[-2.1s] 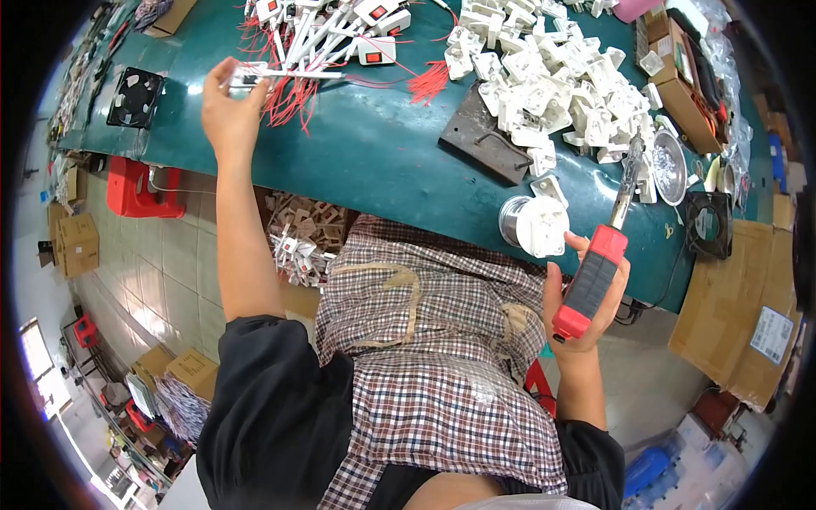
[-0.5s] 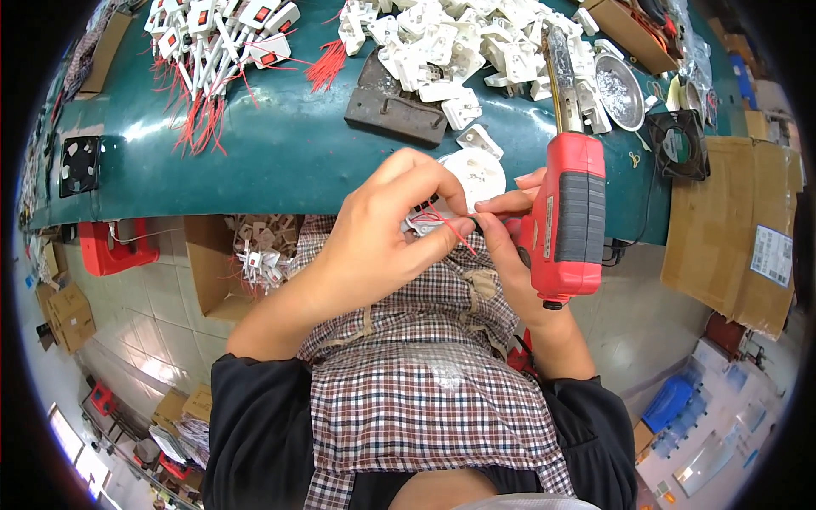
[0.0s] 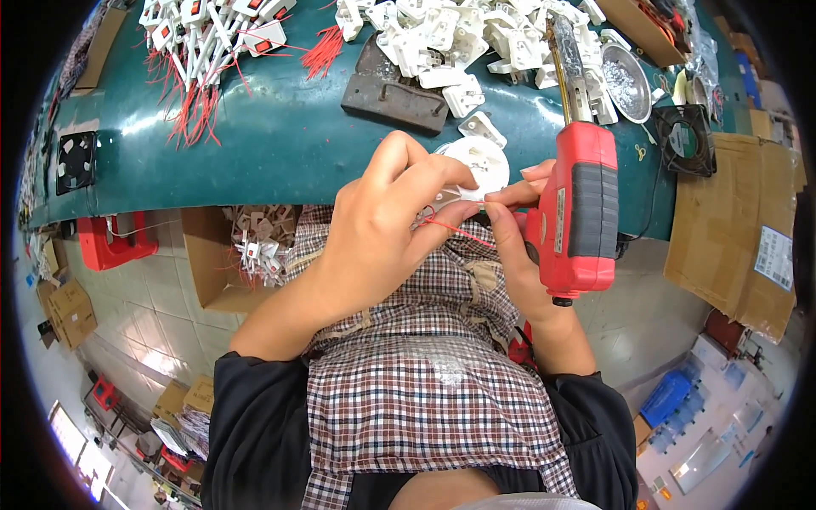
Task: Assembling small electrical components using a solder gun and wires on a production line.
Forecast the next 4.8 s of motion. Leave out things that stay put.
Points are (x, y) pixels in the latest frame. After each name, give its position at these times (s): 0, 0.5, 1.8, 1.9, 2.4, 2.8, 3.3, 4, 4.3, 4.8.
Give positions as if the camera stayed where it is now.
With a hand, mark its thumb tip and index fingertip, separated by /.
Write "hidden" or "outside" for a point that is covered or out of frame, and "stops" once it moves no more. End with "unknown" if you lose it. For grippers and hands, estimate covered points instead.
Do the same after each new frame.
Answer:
red soldering gun: (583, 163) (593, 161) (586, 286) (586, 286) (591, 290) (586, 288) (601, 295) (591, 290) (586, 288) (595, 297)
white switch housing with stem and red wires: (441, 200) (422, 195) hidden hidden hidden hidden hidden hidden hidden hidden
left hand: (461, 209)/(458, 189) (448, 186)/(441, 180) (456, 179)/(450, 178) stops
right hand: (490, 205)/(516, 182) (511, 207)/(538, 176) (538, 323)/(549, 310) (538, 322)/(550, 310) (542, 324)/(553, 309) (539, 321)/(550, 309) (547, 326)/(556, 314) (541, 324)/(550, 310) (538, 323)/(549, 310) (544, 327)/(554, 314)

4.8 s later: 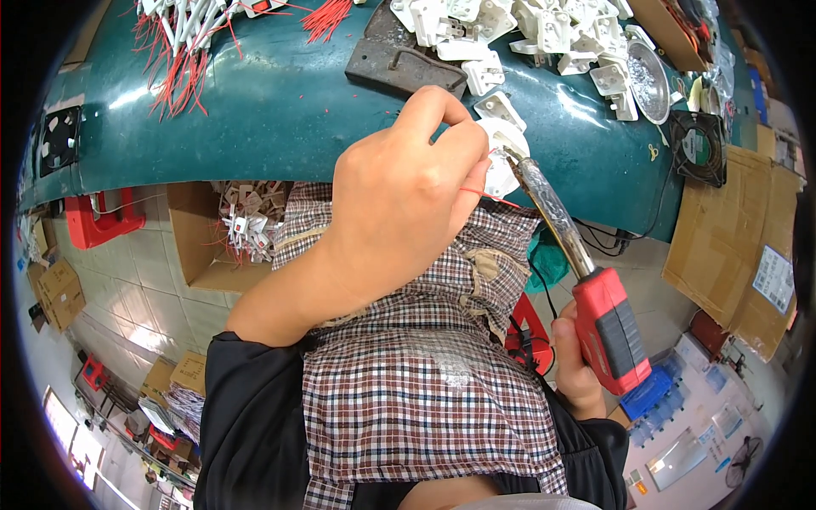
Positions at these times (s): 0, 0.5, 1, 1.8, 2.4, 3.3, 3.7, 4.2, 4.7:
red soldering gun: (600, 297) (643, 214) (630, 177) (590, 149) (654, 286) (606, 295) (610, 294) (612, 297) (674, 296)
white switch housing with stem and red wires: hidden hidden hidden (456, 138) (466, 139) (474, 137) (476, 133) stops
left hand: (470, 163)/(465, 162) (470, 163)/(466, 159) (475, 166)/(471, 154) (477, 178)/(474, 167) (481, 177)/(477, 172) (487, 178)/(481, 168) stops
right hand: (546, 323)/(558, 311) (522, 247)/(574, 203) (507, 209)/(551, 174) (500, 192)/(563, 162) (591, 312)/(609, 283) (569, 317)/(581, 309) (579, 320)/(590, 311) (581, 324)/(594, 313) (620, 307)/(636, 289)

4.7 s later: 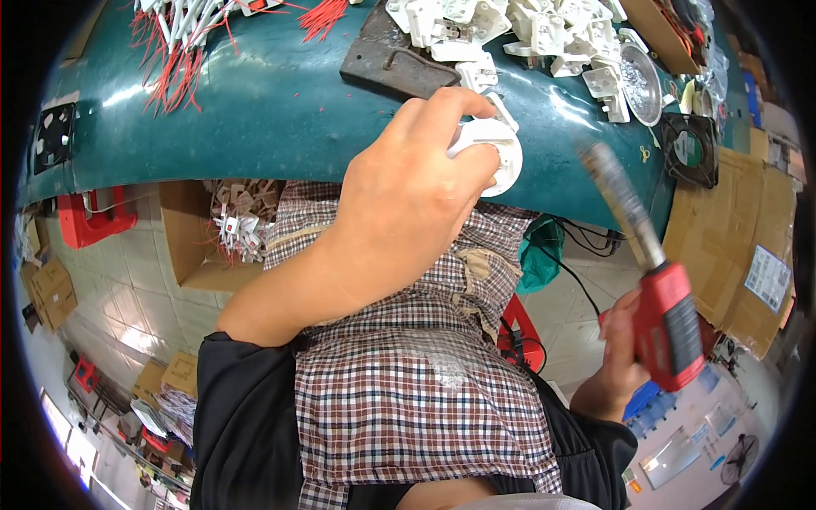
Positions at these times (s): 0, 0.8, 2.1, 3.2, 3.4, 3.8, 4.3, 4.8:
red soldering gun: (664, 293) (637, 91) (668, 123) (597, 105) (597, 98) (524, 74) (537, 76) (663, 151)
white switch housing with stem and red wires: (472, 135) (465, 138) (221, 227) hidden hidden hidden hidden hidden
white plug base: (600, 82) (578, 115) (562, 157) (498, 165) (500, 165) (481, 171) (481, 171) (494, 165)
white switch housing with stem and red wires: hidden hidden hidden outside outside outside (372, 85) (436, 136)
left hand: (477, 182)/(479, 168) (475, 181)/(474, 170) (178, 212)/(172, 204) outside outside (265, 93)/(278, 4) (316, 92)/(375, 99) (426, 173)/(439, 121)
right hand: (611, 305)/(627, 287) (595, 117)/(637, 103) (567, 145)/(605, 117) (519, 160)/(558, 114) (517, 159)/(556, 113) (508, 149)/(541, 94) (506, 149)/(540, 103) (508, 188)/(576, 138)

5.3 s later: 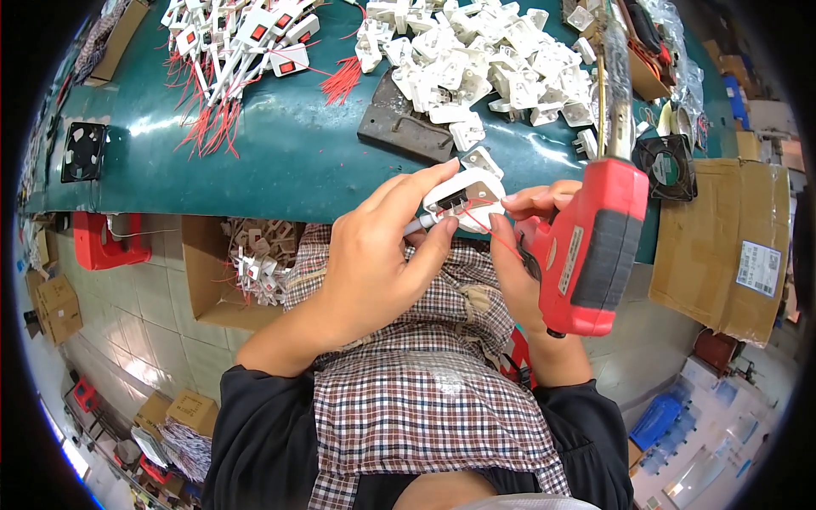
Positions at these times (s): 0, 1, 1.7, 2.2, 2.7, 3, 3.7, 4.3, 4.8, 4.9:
red soldering gun: (604, 204) (513, 198) (527, 178) (554, 164) (540, 173) (533, 173) (618, 275) (576, 305) stops
white switch housing with stem and red wires: (462, 195) (455, 216) (445, 218) (435, 226) (440, 235) (441, 234) (447, 212) stops
left hand: (446, 224)/(453, 166) (445, 241)/(473, 191) (459, 237)/(461, 193) (456, 235)/(456, 208) (462, 238)/(458, 209) (453, 236)/(456, 208) (463, 204)/(452, 192) stops
right hand: (491, 222)/(535, 192) (471, 234)/(517, 195) (494, 228)/(515, 191) (471, 246)/(509, 183) (474, 241)/(505, 186) (483, 230)/(499, 209) (566, 321)/(587, 273) (534, 334)/(546, 320) (533, 327)/(549, 320) (534, 326)/(551, 319)

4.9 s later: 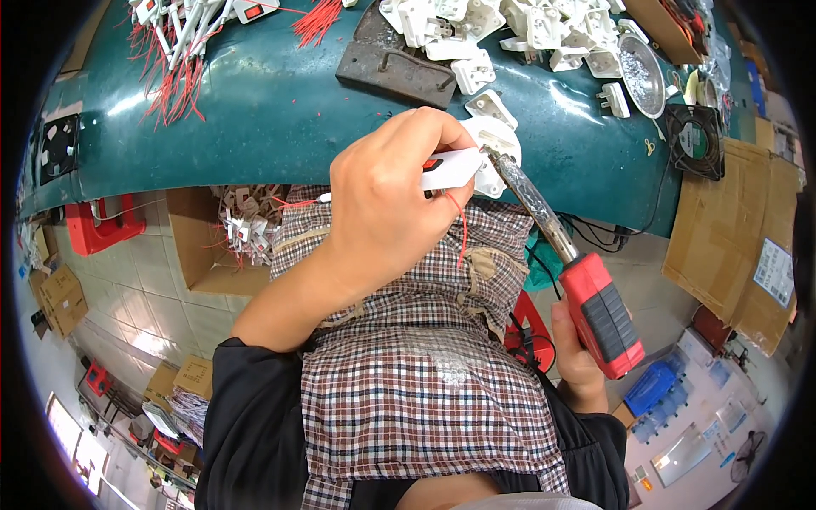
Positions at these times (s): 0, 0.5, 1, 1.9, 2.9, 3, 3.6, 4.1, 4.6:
red soldering gun: (588, 282) (591, 283) (617, 297) (659, 233) (594, 162) (592, 160) (661, 285) (606, 297) (606, 292)
white switch housing with stem and red wires: (450, 170) (451, 168) (452, 167) (458, 168) (441, 135) (443, 136) (457, 138) (458, 139) (463, 136)
left hand: (467, 160)/(455, 150) (467, 164)/(455, 148) (467, 164)/(458, 148) (460, 173)/(459, 148) (466, 171)/(461, 162) (467, 172)/(461, 163) (471, 175)/(466, 169) stops
right hand: (544, 303)/(563, 297) (545, 306)/(568, 297) (558, 314)/(574, 308) (492, 241)/(579, 196) (476, 200)/(536, 165) (476, 198)/(542, 165) (598, 316)/(620, 266) (570, 315)/(587, 303) (576, 312)/(588, 306)

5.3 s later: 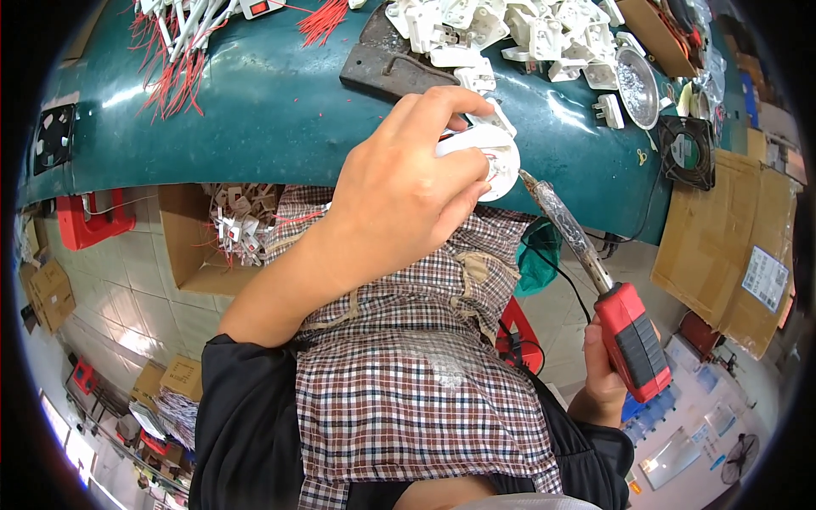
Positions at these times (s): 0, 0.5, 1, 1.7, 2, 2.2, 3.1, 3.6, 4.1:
red soldering gun: (622, 311) (685, 194) (656, 139) (491, 197) (502, 189) (534, 202) (676, 159) (640, 137) (618, 128)
white plug base: (501, 164) (496, 164) (325, 180) hidden hidden hidden hidden hidden hidden
white switch housing with stem and red wires: (468, 142) (461, 137) (269, 145) hidden hidden hidden hidden hidden hidden
white plug base: (609, 111) (609, 111) (611, 122) (517, 162) (487, 169) stops
white switch housing with stem and red wires: hidden hidden hidden outside outside outside (470, 108) (478, 157) (457, 151)
left hand: (476, 187)/(469, 176) (470, 180)/(463, 173) (300, 189)/(282, 186) (190, 152)/(184, 152) (203, 31)/(196, 29) outside (456, 147)/(443, 54) (474, 189)/(492, 126) (482, 173)/(469, 135)
right hand: (585, 325)/(600, 317) (633, 194)/(660, 189) (604, 141)/(643, 142) (487, 204)/(523, 190) (485, 205)/(521, 188) (497, 214)/(541, 197) (557, 175)/(611, 139) (541, 165)/(576, 133) (507, 181)/(544, 140)

